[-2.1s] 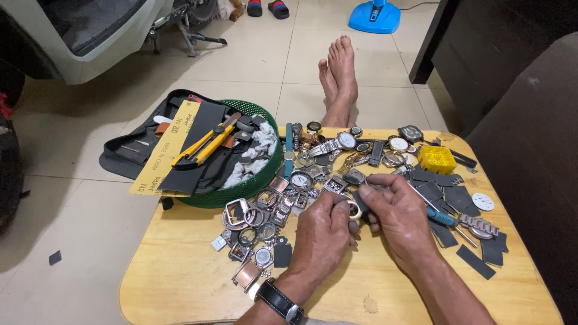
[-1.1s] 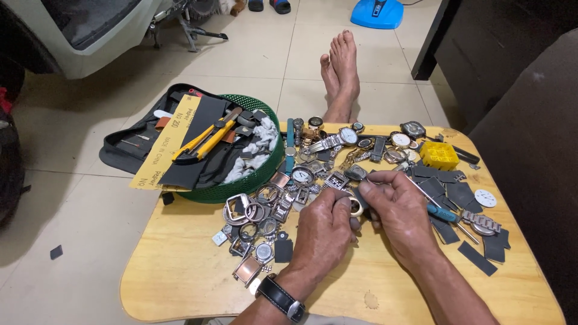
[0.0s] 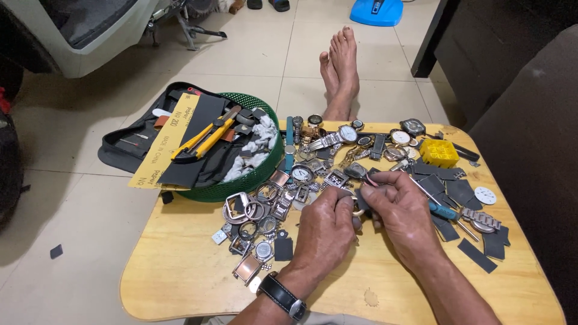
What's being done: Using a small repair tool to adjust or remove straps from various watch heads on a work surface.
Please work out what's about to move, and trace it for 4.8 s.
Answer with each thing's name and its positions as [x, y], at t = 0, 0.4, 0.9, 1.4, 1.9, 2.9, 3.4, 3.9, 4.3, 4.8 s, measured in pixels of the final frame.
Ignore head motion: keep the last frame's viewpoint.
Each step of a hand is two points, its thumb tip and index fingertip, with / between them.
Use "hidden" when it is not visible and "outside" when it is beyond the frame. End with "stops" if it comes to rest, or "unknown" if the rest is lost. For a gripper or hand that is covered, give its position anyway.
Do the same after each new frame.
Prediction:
right hand: [367, 192]/[370, 180] [371, 187]/[371, 178] [367, 184]/[368, 177] [369, 194]/[357, 185] [366, 193]/[363, 182] [364, 192]/[370, 174] [366, 186]/[369, 178] [361, 195]/[367, 177] [366, 193]/[371, 178] [363, 185]/[371, 173]

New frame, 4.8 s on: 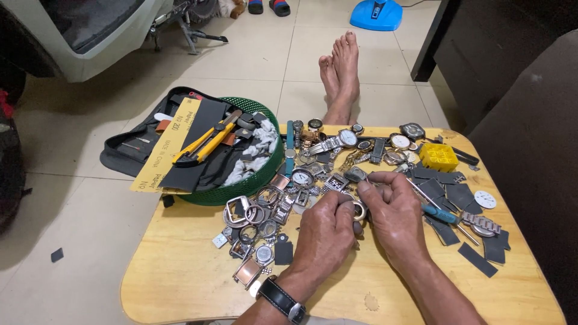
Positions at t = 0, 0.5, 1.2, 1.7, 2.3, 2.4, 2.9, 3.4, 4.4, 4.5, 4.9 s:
small dark sandpaper piece: [363, 196] [361, 203] [363, 203] [364, 197] [364, 199] [361, 201] [362, 201] [363, 203] [362, 207] [362, 208] [362, 201]

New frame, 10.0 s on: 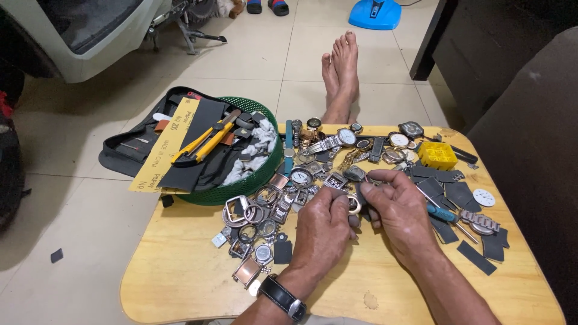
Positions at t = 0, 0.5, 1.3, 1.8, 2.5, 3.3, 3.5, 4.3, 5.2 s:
gold-bezel watch with metal band: [353, 204] [355, 206] [351, 200] [357, 207] [363, 211] [344, 195] [346, 197] [359, 210] [347, 203]
small dark sandpaper piece: [362, 195] [358, 200] [355, 201] [361, 192] [366, 189] [369, 208] [360, 206] [361, 201] [353, 201]
left hand: [347, 202]/[353, 203] [349, 204]/[355, 207] [344, 198]/[350, 198] [352, 203]/[353, 204] [355, 203]/[358, 207] [349, 198]/[345, 190] [353, 205]/[355, 205] [355, 201]/[362, 215] [346, 210]/[357, 202]
right hand: [366, 190]/[369, 175] [362, 193]/[363, 177] [358, 197]/[357, 182] [361, 188]/[365, 177] [367, 183]/[374, 170] [375, 190]/[376, 178] [366, 198]/[364, 182] [361, 196]/[367, 177] [352, 194]/[362, 171]

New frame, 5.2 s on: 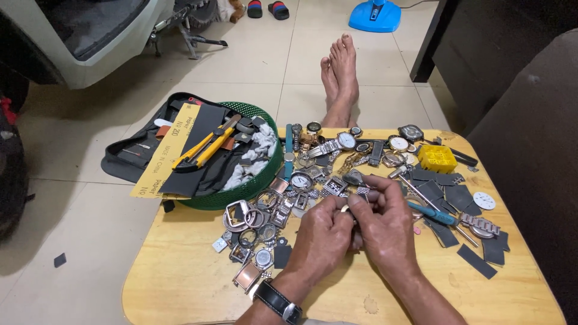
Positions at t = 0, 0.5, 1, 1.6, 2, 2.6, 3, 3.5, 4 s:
gold-bezel watch with metal band: [348, 210] [353, 220] [354, 221] [346, 216] [351, 218] [349, 219] [349, 219] [350, 218] [343, 217]
right hand: [352, 202]/[362, 178] [356, 194]/[362, 189] [354, 193]/[360, 181] [355, 203]/[357, 186] [364, 191]/[368, 185] [359, 197]/[364, 187] [360, 192]/[363, 185] [360, 193]/[366, 185] [352, 205]/[350, 192]

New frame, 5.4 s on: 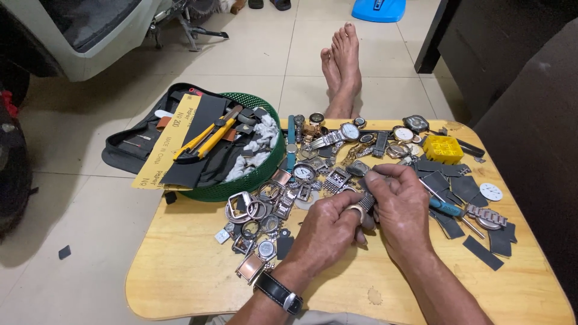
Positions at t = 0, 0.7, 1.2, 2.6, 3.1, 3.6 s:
small dark sandpaper piece: [367, 188] [360, 210] [365, 192] [365, 191] [361, 199] [360, 197]
left hand: [353, 217]/[373, 207] [345, 206]/[362, 196] [360, 209]/[368, 213] [364, 212]/[373, 219] [356, 205]/[365, 211] [355, 202]/[362, 208]
right hand: [370, 179]/[375, 169] [357, 197]/[360, 171] [367, 185]/[370, 170] [368, 184]/[363, 172] [364, 189]/[365, 171] [362, 188]/[363, 174]

